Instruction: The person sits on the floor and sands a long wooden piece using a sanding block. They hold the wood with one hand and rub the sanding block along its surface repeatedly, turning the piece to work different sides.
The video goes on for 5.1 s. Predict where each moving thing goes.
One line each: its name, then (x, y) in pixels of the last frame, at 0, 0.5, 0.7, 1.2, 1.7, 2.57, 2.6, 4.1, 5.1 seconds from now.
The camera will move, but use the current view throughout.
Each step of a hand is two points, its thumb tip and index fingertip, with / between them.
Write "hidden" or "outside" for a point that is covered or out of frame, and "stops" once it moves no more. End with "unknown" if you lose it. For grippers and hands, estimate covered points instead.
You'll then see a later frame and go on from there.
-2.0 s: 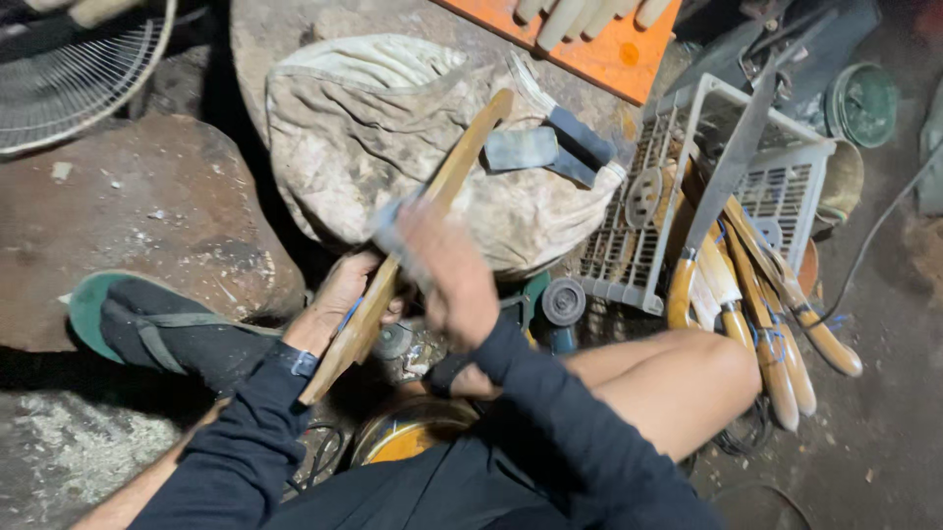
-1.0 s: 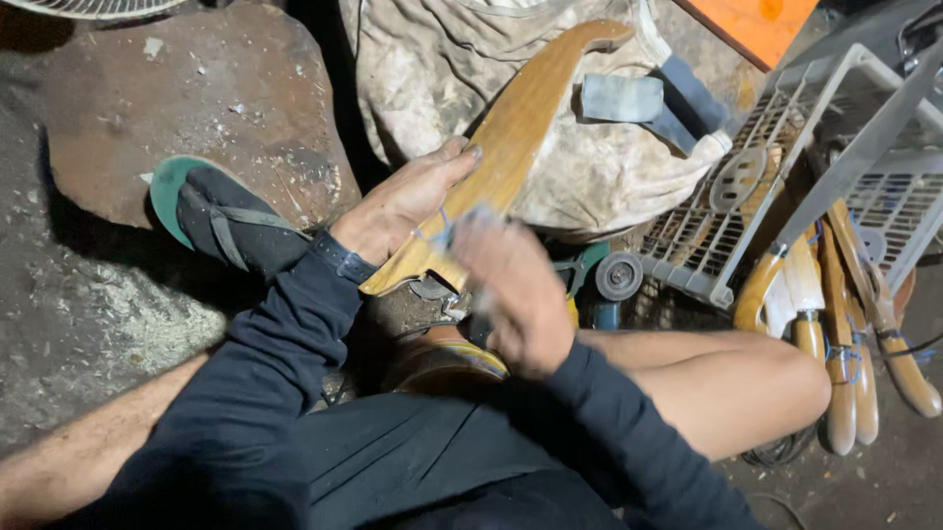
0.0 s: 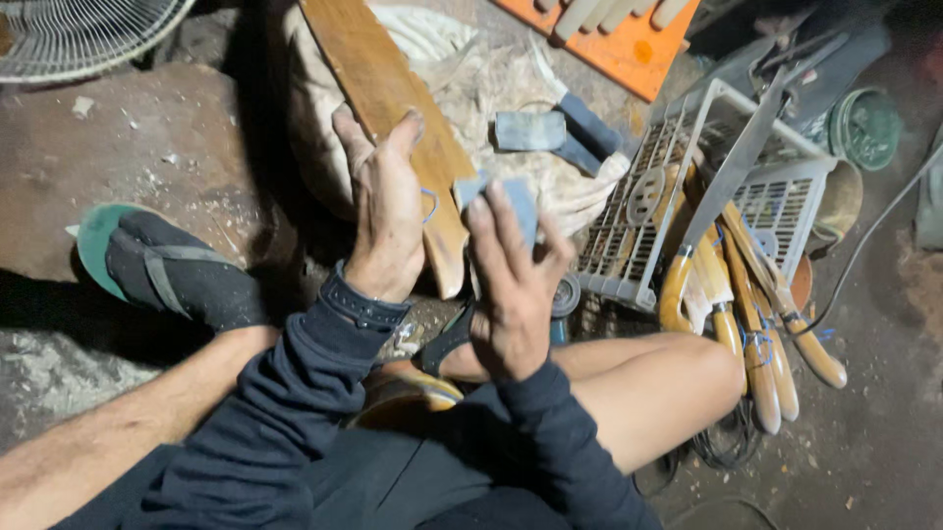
curved wooden machete sheath: (395, 118) (414, 139) (416, 136) (406, 133) (408, 117) (283, 65) (283, 64) (481, 162) (377, 197)
folded blue-gray sandpaper piece: (498, 206) (549, 177) (510, 199) (521, 224) (540, 263) (460, 281) (461, 268) (524, 146) (426, 136)
left hand: (413, 123)/(352, 104) (406, 120)/(433, 116) (401, 122)/(434, 115) (381, 104)/(420, 93) (370, 78)/(437, 70) (330, 117)/(261, 115) (337, 113)/(258, 114) (442, 194)/(457, 207) (352, 193)/(361, 227)
right hand: (492, 261)/(479, 202) (530, 241)/(542, 182) (493, 237)/(489, 199) (529, 256)/(539, 203) (530, 292)/(536, 232) (474, 318)/(462, 233) (475, 315)/(466, 233) (526, 197)/(533, 145) (438, 178)/(418, 123)

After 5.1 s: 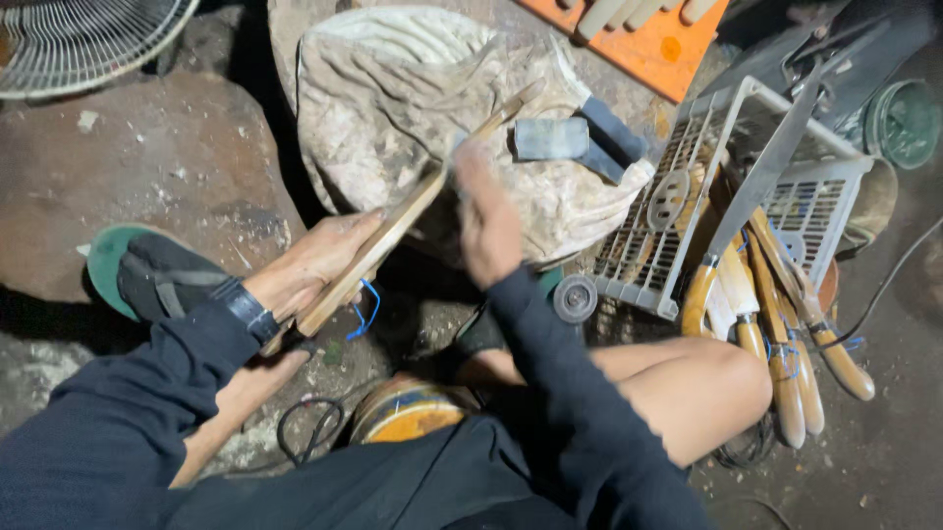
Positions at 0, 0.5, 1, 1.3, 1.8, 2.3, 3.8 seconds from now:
curved wooden machete sheath: (401, 218) (388, 220) (377, 206) (358, 225) (358, 221) (376, 219) (392, 242)
folded blue-gray sandpaper piece: (457, 159) (503, 129) (478, 141) (482, 148) (505, 131) (545, 114) (496, 133)
left hand: (376, 214)/(384, 247) (377, 231)/(367, 212) (372, 237)/(371, 243) (363, 253)/(361, 232) (361, 254)/(353, 210) (346, 277)/(346, 207) (373, 211)/(357, 199)
right hand: (466, 201)/(449, 147) (514, 177)/(495, 120) (501, 194)/(482, 111) (492, 197)/(479, 116) (516, 172)/(519, 109) (549, 171)/(552, 112) (492, 167)/(489, 140)

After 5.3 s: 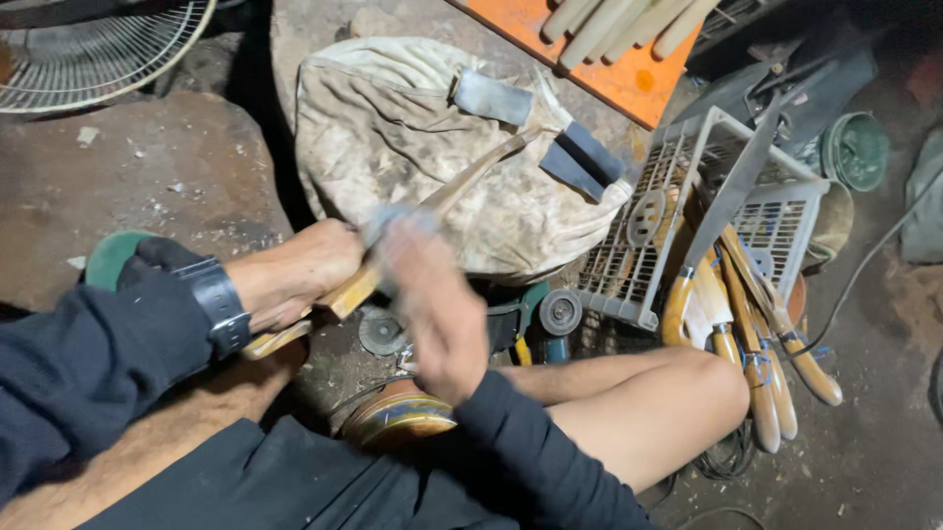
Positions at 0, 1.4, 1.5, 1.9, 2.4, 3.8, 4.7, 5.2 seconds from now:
curved wooden machete sheath: (420, 218) (408, 235) (414, 227) (394, 203) (417, 186) (382, 237) (371, 228) (453, 184)
folded blue-gray sandpaper piece: (395, 224) (566, 138) (565, 140) (556, 168) (560, 157) (560, 157) (560, 157) (556, 166)
left hand: (375, 231)/(379, 270) (396, 259)/(363, 250) (405, 280)/(359, 238) (360, 285)/(322, 215) (330, 291)/(308, 185) (304, 293)/(306, 251) (381, 279)/(379, 193) (426, 210)/(491, 152)
right hand: (431, 272)/(410, 230) (531, 169)/(539, 137) (516, 171)/(525, 142) (525, 192)/(545, 161) (600, 164)/(594, 141) (593, 167)/(568, 146) (502, 182)/(518, 161) (510, 180)/(526, 150)

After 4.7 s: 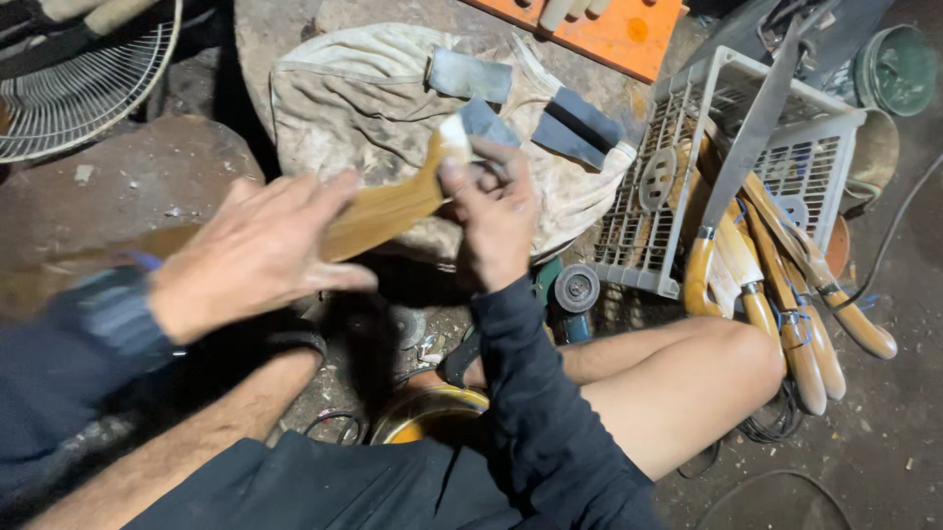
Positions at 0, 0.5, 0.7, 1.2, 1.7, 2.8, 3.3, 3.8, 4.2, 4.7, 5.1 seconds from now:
curved wooden machete sheath: (327, 228) (392, 173) (424, 166) (464, 142) (425, 164) (334, 226) (338, 227) (322, 224) (325, 231) (315, 234) (311, 233)
folded blue-gray sandpaper piece: (485, 124) (512, 138) (495, 132) (654, 105) (577, 128) (413, 129) (495, 147) (502, 136) (500, 178) (504, 183) (499, 152)
left hand: (345, 278)/(332, 191) (370, 203)/(426, 133) (432, 204)/(449, 135) (451, 182)/(482, 116) (402, 202)/(407, 141) (313, 261)/(314, 208) (339, 264)/(350, 193) (455, 210)/(453, 190) (453, 203)/(452, 189) (451, 209)/(451, 196) (454, 210)/(454, 186)
right hand: (455, 163)/(471, 139) (478, 158)/(489, 124) (493, 160)/(496, 143) (576, 152)/(577, 103) (505, 179)/(515, 85) (419, 174)/(427, 142) (516, 164)/(492, 156) (506, 173)/(494, 172) (507, 184)/(500, 165) (509, 190)/(498, 175) (510, 196)/(500, 201)

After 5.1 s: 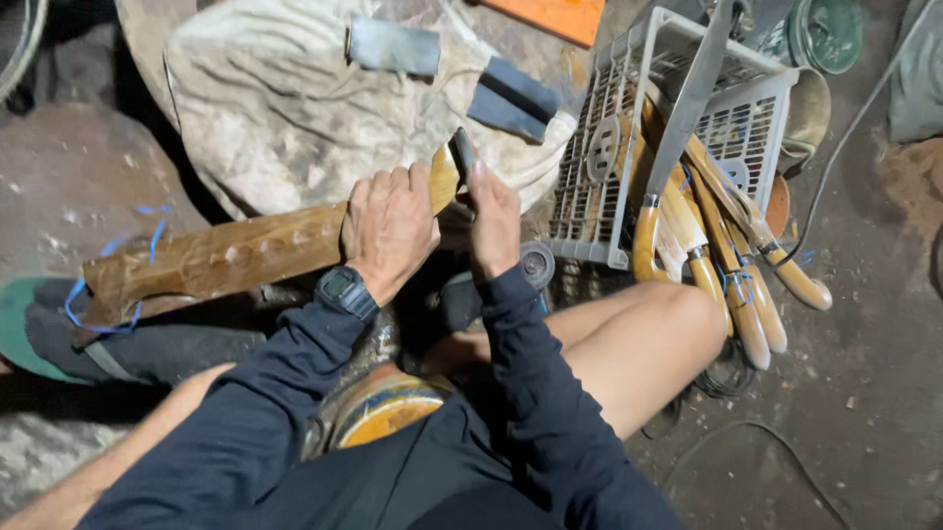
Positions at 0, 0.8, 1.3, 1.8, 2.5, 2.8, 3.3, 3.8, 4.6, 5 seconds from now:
curved wooden machete sheath: (273, 247) (254, 243) (249, 266) (379, 184) (384, 184) (380, 189) (375, 202) (330, 288) (346, 216) (366, 143)
folded blue-gray sandpaper piece: (461, 153) (419, 170) (449, 144) (434, 149) (436, 146) (410, 170) (394, 197) (382, 155) (442, 116) (443, 156)
left hand: (424, 211)/(422, 187) (400, 198)/(390, 185) (394, 197)/(387, 185) (365, 214)/(368, 197) (367, 217)/(368, 201) (365, 215)/(369, 198) (363, 217)/(361, 210) (329, 173)/(381, 227) (319, 132)/(366, 168) (337, 101)/(310, 95)
right hand: (483, 191)/(474, 196) (433, 173)/(444, 139) (457, 159)/(456, 142) (436, 202)/(423, 140) (426, 197)/(429, 144) (426, 199)/(420, 153) (415, 231)/(403, 184) (396, 201)/(387, 159) (443, 141)/(436, 114) (410, 239)/(405, 210)

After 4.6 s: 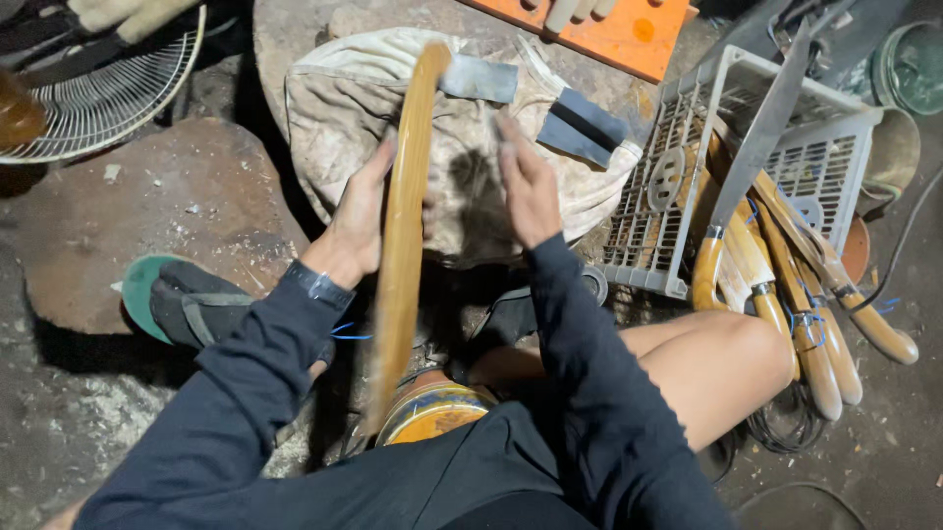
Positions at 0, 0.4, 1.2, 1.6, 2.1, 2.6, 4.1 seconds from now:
curved wooden machete sheath: (404, 221) (431, 155) (450, 181) (457, 199) (442, 217) (446, 206) (436, 194)
folded blue-gray sandpaper piece: (501, 132) (500, 170) (497, 242) (471, 202) (436, 258) (462, 184) (406, 233)
left hand: (387, 142)/(426, 178) (411, 115)/(382, 107) (428, 160)/(468, 152) (434, 173)/(469, 191) (421, 185)/(454, 201) (423, 190)/(458, 208) (417, 182)/(446, 188)
right hand: (500, 157)/(495, 131) (464, 247)/(461, 219) (520, 238)/(506, 221) (475, 268)/(469, 225) (465, 252)/(454, 217) (475, 228)/(465, 197) (419, 253)/(407, 212)

